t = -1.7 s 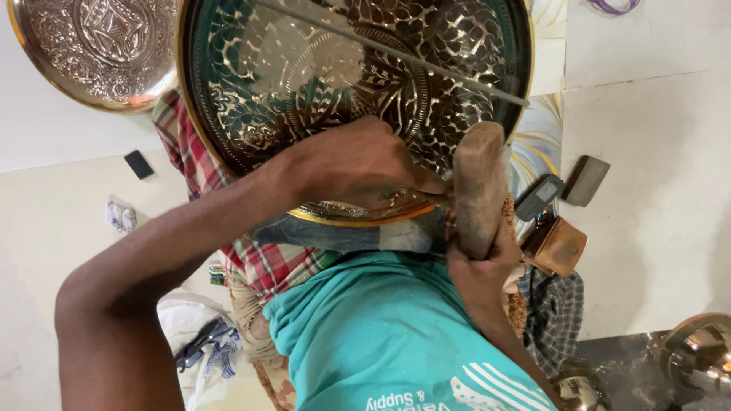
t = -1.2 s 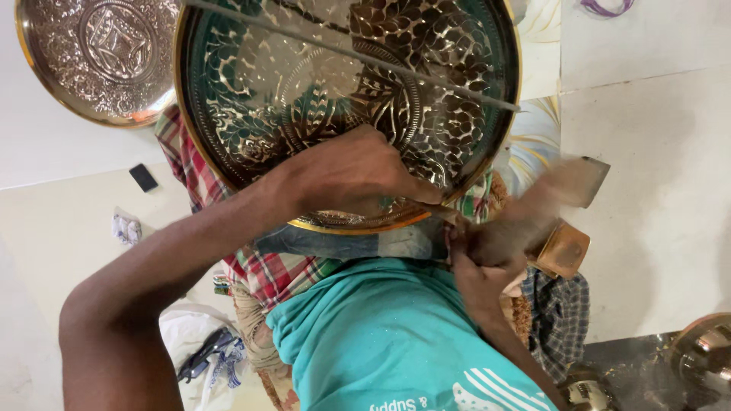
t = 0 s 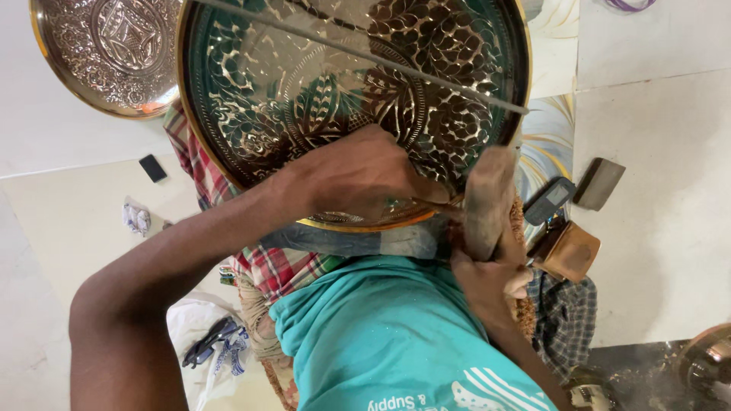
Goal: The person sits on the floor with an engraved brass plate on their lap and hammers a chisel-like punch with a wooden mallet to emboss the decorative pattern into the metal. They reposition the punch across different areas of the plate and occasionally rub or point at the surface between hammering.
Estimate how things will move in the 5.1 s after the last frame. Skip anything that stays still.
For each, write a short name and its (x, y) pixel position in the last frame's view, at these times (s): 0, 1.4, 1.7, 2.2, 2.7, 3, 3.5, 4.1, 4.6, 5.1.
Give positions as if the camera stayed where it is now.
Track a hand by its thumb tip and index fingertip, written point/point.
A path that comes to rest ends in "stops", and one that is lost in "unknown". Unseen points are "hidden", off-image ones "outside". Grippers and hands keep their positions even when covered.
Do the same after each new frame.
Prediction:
wooden bat-shaped mallet: (488, 205) (633, 120) (627, 106) (375, 152) (361, 169) (330, 144) (341, 160) (334, 157) (384, 166) (458, 76)
small metal chisel punch: (440, 208) (234, 60) (341, 178) (359, 194) (355, 210) (360, 191) (359, 198) (357, 197) (355, 206) (339, 187)
left hand: (389, 196)/(454, 200) (271, 95)/(228, 49) (358, 198)/(340, 165) (352, 202)/(349, 180) (343, 209)/(348, 180) (341, 214)/(348, 184) (344, 215)/(347, 177) (348, 215)/(350, 181) (352, 209)/(348, 186) (349, 204)/(350, 181)
right hand: (467, 230)/(476, 233) (499, 188)/(520, 183) (521, 223)/(539, 200) (481, 213)/(465, 158) (480, 199)/(467, 157) (468, 183)/(461, 144) (466, 190)/(459, 147) (472, 182)/(453, 146) (519, 187)/(504, 138) (447, 211)/(460, 193)

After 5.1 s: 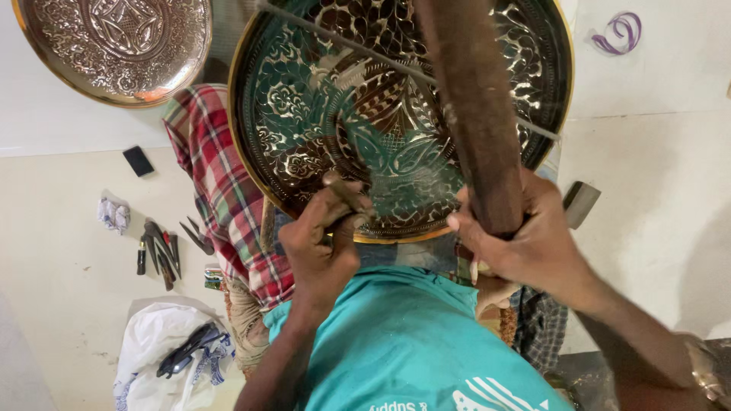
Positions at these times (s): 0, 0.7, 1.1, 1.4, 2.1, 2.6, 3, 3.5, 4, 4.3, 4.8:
wooden bat-shaped mallet: (471, 97) (519, 145) (508, 134) (408, 185) (430, 181) (452, 176) (416, 192) (489, 184) (451, 180) (365, 155) (339, 120)
small metal chisel punch: (346, 194) (402, 200) (400, 203) (386, 211) (397, 210) (398, 210) (391, 209) (401, 214) (359, 188) (358, 205) (361, 199)
left hand: (354, 212)/(360, 189) (356, 222)/(395, 191) (353, 228)/(396, 192) (356, 227)/(396, 193) (353, 230)/(394, 197) (352, 232)/(394, 202) (348, 229)/(391, 202) (348, 236)/(392, 208) (348, 206)/(356, 185) (336, 208)/(359, 194) (335, 210)/(357, 196)
right hand: (451, 223)/(464, 207) (477, 247)/(496, 236) (472, 229)/(485, 206) (470, 263)/(476, 216) (465, 253)/(474, 229) (456, 251)/(464, 226) (447, 273)/(456, 247) (458, 255)/(467, 234) (425, 276)/(447, 260) (436, 245)/(448, 203) (444, 219)/(453, 185)

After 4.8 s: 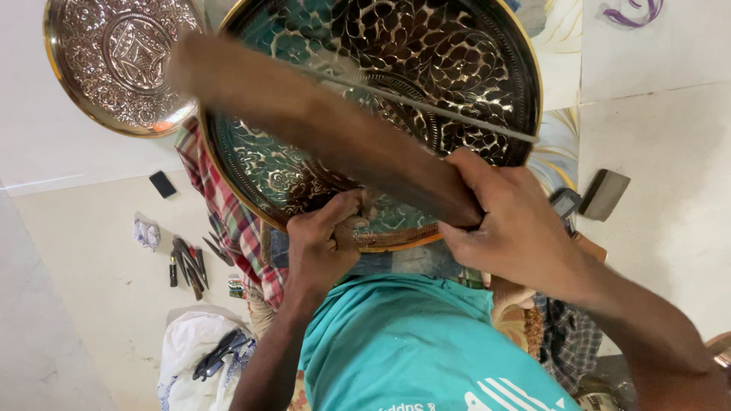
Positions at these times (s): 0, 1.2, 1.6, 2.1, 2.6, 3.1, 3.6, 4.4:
wooden bat-shaped mallet: (331, 131) (340, 181) (327, 147) (337, 167) (332, 160) (332, 180) (334, 158) (339, 186)
small metal chisel punch: (367, 205) (359, 219) (366, 212) (360, 213) (358, 214) (354, 217) (360, 207) (348, 218)
right hand: (445, 223)/(453, 187) (461, 239)/(445, 180) (443, 229)/(447, 184) (453, 232)/(447, 182) (432, 240)/(429, 189) (462, 231)/(441, 181) (458, 226)/(442, 173) (459, 238)/(442, 191)

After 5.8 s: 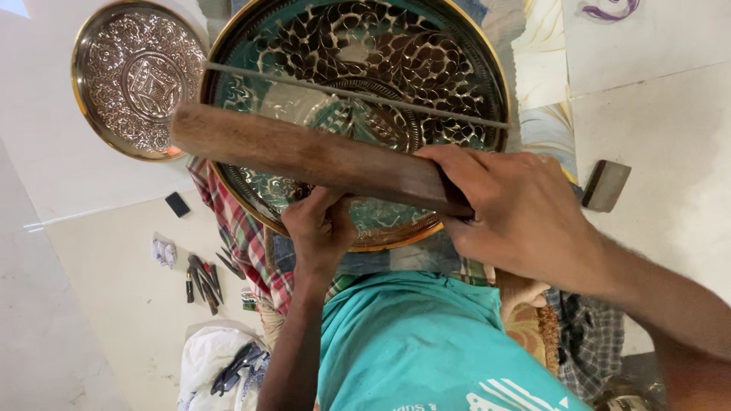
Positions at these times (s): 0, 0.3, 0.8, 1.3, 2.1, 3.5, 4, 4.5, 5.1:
wooden bat-shaped mallet: (326, 160) (311, 176) (313, 170) (279, 155) (298, 171) (290, 144) (270, 137) (323, 168) (323, 170)
left hand: (338, 195)/(348, 184) (329, 200)/(338, 194) (331, 195)/(339, 191) (329, 199)/(340, 194) (330, 203)/(344, 193) (335, 191)/(341, 177) (330, 199)/(348, 188) (335, 199)/(349, 187) (337, 200)/(352, 192)
right hand: (457, 221)/(429, 152) (469, 224)/(453, 183) (450, 204)/(432, 157) (441, 222)/(433, 162) (456, 224)/(447, 168) (440, 218)/(426, 157) (446, 226)/(445, 175) (449, 214)/(439, 165) (456, 221)/(450, 176)

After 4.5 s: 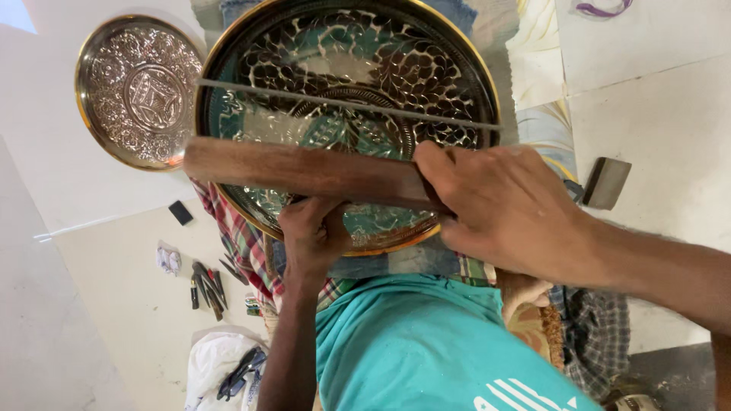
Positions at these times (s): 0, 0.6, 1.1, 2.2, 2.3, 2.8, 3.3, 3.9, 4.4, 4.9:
wooden bat-shaped mallet: (320, 174) (321, 175) (312, 160) (279, 93) (319, 174) (316, 89) (469, 224) (587, 129) (454, 166) (482, 167)
small metal chisel punch: hidden hidden (348, 203) (358, 190) (358, 190) (357, 189) (393, 187) (423, 186) (421, 191) (430, 196)
left hand: (334, 203)/(348, 191) (337, 204)/(351, 196) (333, 202)/(350, 187) (333, 200)/(350, 185) (334, 203)/(350, 188) (334, 203)/(352, 181) (352, 210)/(390, 172) (375, 207)/(418, 176) (372, 210)/(420, 180) (372, 212)/(422, 184)
right hand: (446, 216)/(435, 167) (454, 223)/(447, 178) (448, 222)/(440, 169) (433, 212)/(438, 168) (453, 215)/(441, 170) (447, 203)/(454, 165) (440, 285)/(459, 267) (477, 235)/(500, 218) (478, 236)/(500, 213) (467, 244)/(483, 226)

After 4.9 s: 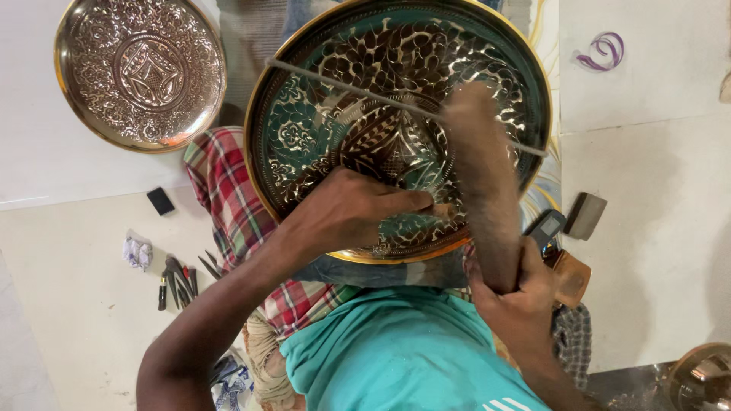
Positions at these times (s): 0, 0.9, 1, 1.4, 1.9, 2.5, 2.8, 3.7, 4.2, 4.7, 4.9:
wooden bat-shaped mallet: (484, 188) (570, 231) (473, 202) (456, 205) (612, 230) (499, 201) (391, 173) (356, 158) (362, 200) (361, 191) (366, 193)
small metal chisel punch: (436, 210) (438, 222) (435, 222) (431, 220) (433, 215) (382, 214) (387, 220) (393, 217) (383, 235) stops
left hand: (374, 220)/(431, 198) (372, 224)/(428, 205) (373, 224)/(427, 208) (370, 224)/(425, 208) (369, 224)/(423, 204) (388, 236)/(388, 205) (372, 236)/(388, 206) (376, 230)/(391, 212) (378, 239)/(388, 225) (372, 234)/(387, 218) (372, 239)/(383, 221)
right hand: (464, 261)/(480, 245) (464, 269)/(487, 258) (462, 271)/(483, 254) (458, 267)/(478, 247) (470, 264)/(484, 266) (453, 265)/(471, 247) (458, 256)/(472, 215) (473, 228)/(474, 180) (476, 235)/(472, 190) (478, 233)/(473, 189) (476, 234)/(465, 192)

